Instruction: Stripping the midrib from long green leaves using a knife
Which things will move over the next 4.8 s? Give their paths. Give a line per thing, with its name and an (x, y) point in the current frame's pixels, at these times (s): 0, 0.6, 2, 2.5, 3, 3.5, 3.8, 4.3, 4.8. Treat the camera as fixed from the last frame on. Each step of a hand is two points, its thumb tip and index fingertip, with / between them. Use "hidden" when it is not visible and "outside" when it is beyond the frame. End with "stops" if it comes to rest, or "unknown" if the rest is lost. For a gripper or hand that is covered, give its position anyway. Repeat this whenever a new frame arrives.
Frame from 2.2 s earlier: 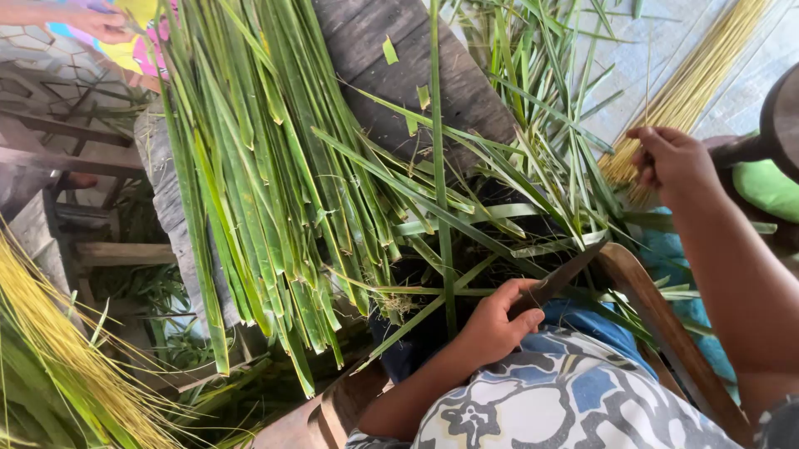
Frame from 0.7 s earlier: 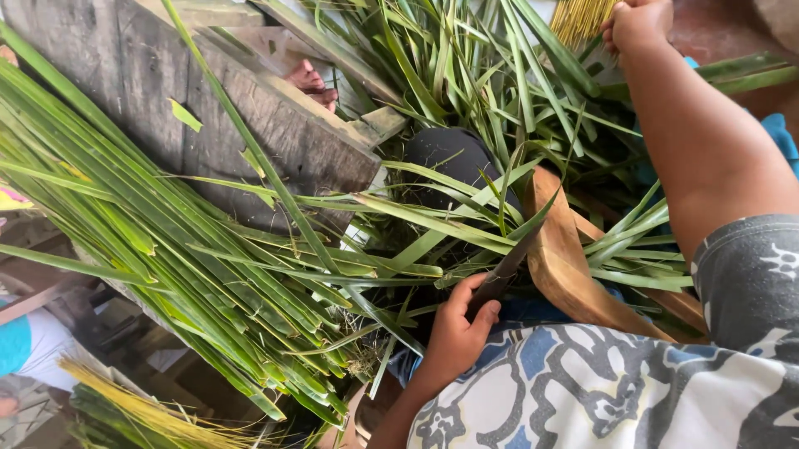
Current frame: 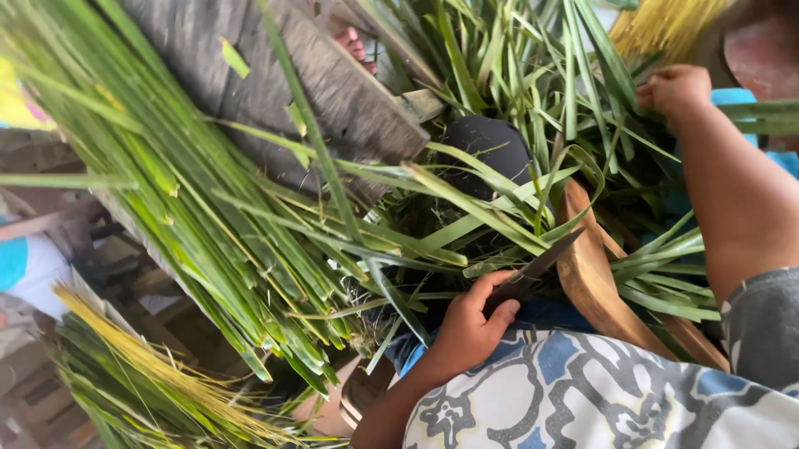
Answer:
pointed kitchen knife: (529, 272) (402, 320) (268, 381) (283, 417) (290, 425) (302, 438) outside outside outside
long green leaf with thin midrib: hidden hidden (146, 437) (144, 387) outside outside outside outside (106, 441)
left hand: (512, 310)/(514, 276) (401, 358)/(393, 325) (281, 402)/(270, 382) (287, 436)/(283, 414) (299, 442)/(275, 411) outside/(285, 421) outside/(293, 448) outside outside/(272, 433)
right hand: (654, 84)/(646, 79) (514, 65)/(516, 55) outside (260, 431)/(275, 424) outside/(256, 446) outside outside outside outside

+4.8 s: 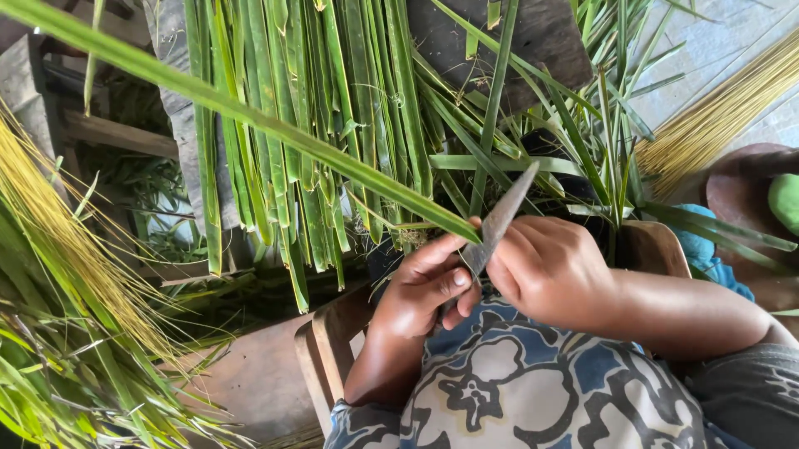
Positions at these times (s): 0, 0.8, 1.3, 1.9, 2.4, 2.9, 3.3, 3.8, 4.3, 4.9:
pointed kitchen knife: (482, 246) (486, 237) (485, 229) (448, 213) (445, 213) (437, 207) (443, 207) (432, 207) (411, 200) (364, 195)
long green leaf with thin midrib: (250, 116) (394, 116) (384, 111) (354, 113) (362, 125) (382, 148) (418, 166) (459, 211) (515, 245) (591, 262)
left hand: (465, 277)/(477, 220) (477, 273)/(483, 214) (471, 265)/(477, 207) (445, 238)/(440, 187) (442, 236)/(438, 185) (436, 229)/(430, 180) (440, 229)/(436, 178) (430, 227)/(425, 177) (412, 220)/(405, 173) (369, 208)/(354, 168)
right hand: (494, 240)/(494, 247) (500, 271)/(494, 261) (477, 249)/(521, 260) (487, 250)/(497, 251) (505, 241)/(524, 250) (480, 238)/(482, 209) (495, 219)/(491, 230) (484, 226)/(475, 234) (522, 260)/(537, 277) (605, 279)/(603, 271)

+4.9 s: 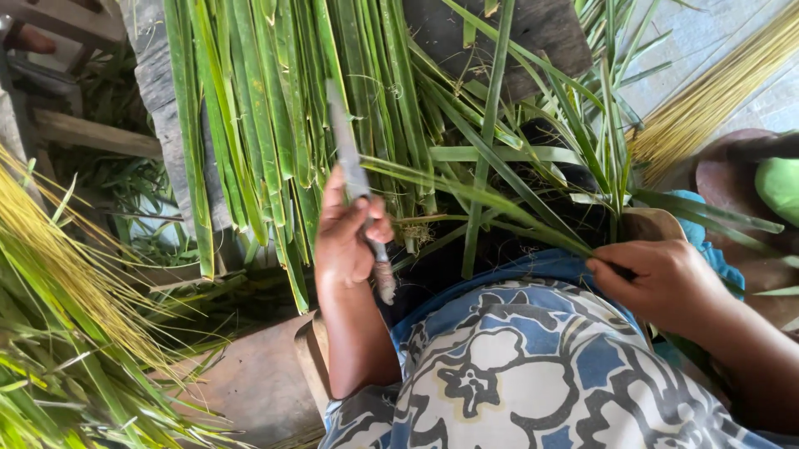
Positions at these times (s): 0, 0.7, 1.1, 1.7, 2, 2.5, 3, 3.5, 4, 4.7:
pointed kitchen knife: (358, 190) (395, 188) (492, 209) (488, 214) (497, 224) (471, 213) (445, 203) (442, 201) (439, 200) (377, 184)
long green leaf with thin midrib: (587, 253) (458, 169) (369, 111) (362, 139) (309, 104) (366, 99) (415, 156) (487, 222) (543, 262) (627, 282)
left hand: (363, 202)/(347, 162) (400, 205)/(389, 159) (481, 231)/(481, 163) (478, 242)/(484, 179) (486, 245)/(490, 184) (465, 235)/(463, 178) (442, 226)/(439, 175) (439, 224)/(434, 175) (439, 224)/(432, 174) (382, 205)/(360, 158)
right hand: (601, 269)/(599, 262) (661, 76)/(635, 51) (518, 198)/(489, 205) (514, 206)/(494, 204) (511, 220)/(514, 241) (524, 224)/(504, 219) (548, 266)/(530, 258) (584, 302)/(566, 297) (620, 317)/(611, 318) (673, 310)/(661, 303)

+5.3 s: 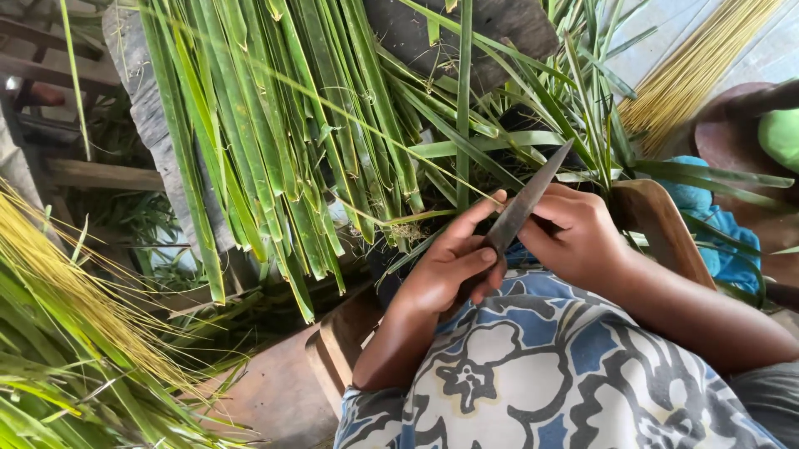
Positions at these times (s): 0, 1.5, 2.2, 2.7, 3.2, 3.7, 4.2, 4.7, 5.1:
pointed kitchen knife: (508, 224) (462, 209) (479, 214) (458, 206) (474, 211) (452, 207) (470, 211) (455, 208) (462, 213)
long green leaf with thin midrib: (343, 115) (380, 133) (380, 132) (388, 134) (387, 124) (404, 155) (413, 149) (428, 171) (428, 171)
left hand: (491, 256)/(500, 192) (457, 232)/(460, 182) (466, 240)/(471, 189) (455, 228)/(453, 176) (466, 237)/(465, 187) (448, 228)/(444, 178) (463, 234)/(464, 185) (450, 229)/(452, 184) (456, 234)/(461, 190)
right hand: (517, 222)/(508, 213) (540, 248)/(526, 239) (511, 223)/(507, 234) (525, 239)/(516, 244) (504, 226)/(492, 214) (520, 242)/(522, 247) (514, 237)/(516, 236) (545, 254)/(543, 243) (526, 244)/(522, 238)

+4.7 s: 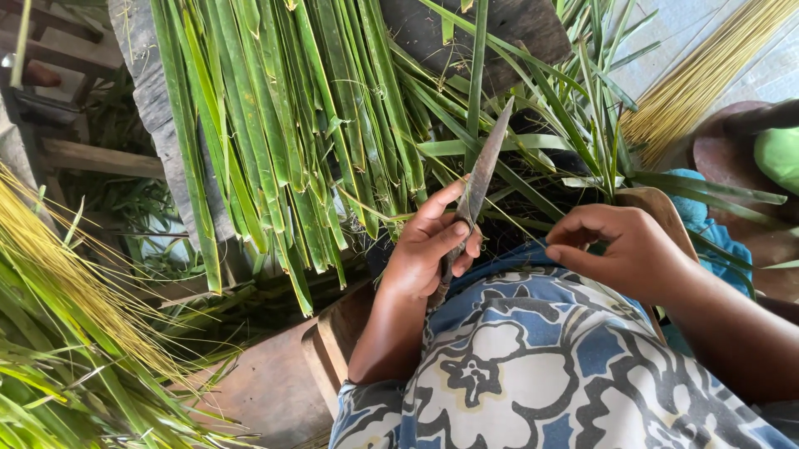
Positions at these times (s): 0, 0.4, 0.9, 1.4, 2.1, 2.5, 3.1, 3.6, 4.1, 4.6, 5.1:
pointed kitchen knife: (469, 206) (476, 211) (467, 204) (400, 185) (487, 218) (419, 197) (500, 216) (406, 181) (488, 207) (415, 190) (492, 215)
long green leaf with thin midrib: (443, 168) (444, 167) (446, 175) (458, 195) (430, 175) (449, 191) (436, 135) (426, 158) (357, 122) (600, 149) (605, 215)
left hand: (463, 227)/(468, 182) (469, 232)/(476, 188) (464, 226)/(465, 178) (403, 201)/(388, 156) (479, 241)/(489, 187) (418, 218)/(413, 159) (493, 239)/(499, 181) (411, 196)/(401, 143) (481, 233)/(487, 178) (420, 214)/(410, 167) (486, 237)/(495, 177)
right hand: (556, 257)/(554, 246) (538, 245)/(534, 239) (546, 249)/(544, 244) (562, 236)/(560, 230) (526, 230)/(523, 228) (546, 235)/(543, 231) (514, 211)/(505, 205) (537, 218)/(531, 211) (519, 207)/(514, 202) (577, 174)/(585, 166) (525, 205)/(528, 200)

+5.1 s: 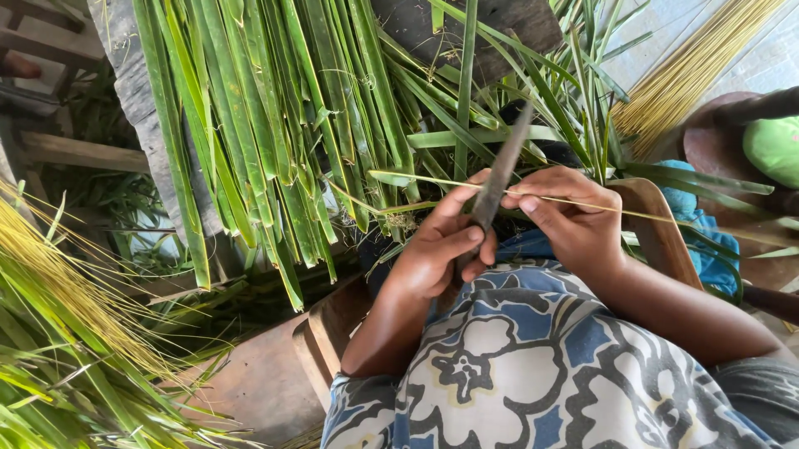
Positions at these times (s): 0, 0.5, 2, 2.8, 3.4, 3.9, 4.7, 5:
pointed kitchen knife: (486, 208) (511, 214) (511, 214) (422, 181) (424, 181) (443, 190) (474, 200) (454, 187)
long green leaf with thin midrib: (599, 207) (603, 210) (602, 215) (600, 211) (598, 206) (571, 179) (552, 216) (551, 222)
left hand: (480, 231)/(488, 170) (499, 242)/(509, 180) (502, 244)/(508, 177) (426, 205)/(413, 147) (424, 202)/(413, 145) (441, 213)/(431, 159) (470, 220)/(458, 155) (454, 205)/(437, 146)
right hand: (519, 198)/(522, 193) (525, 193)/(529, 197) (526, 193)/(532, 200) (538, 197)/(536, 199) (545, 192)/(544, 199) (515, 265)/(504, 264) (506, 192)/(498, 212) (509, 203)/(493, 214)

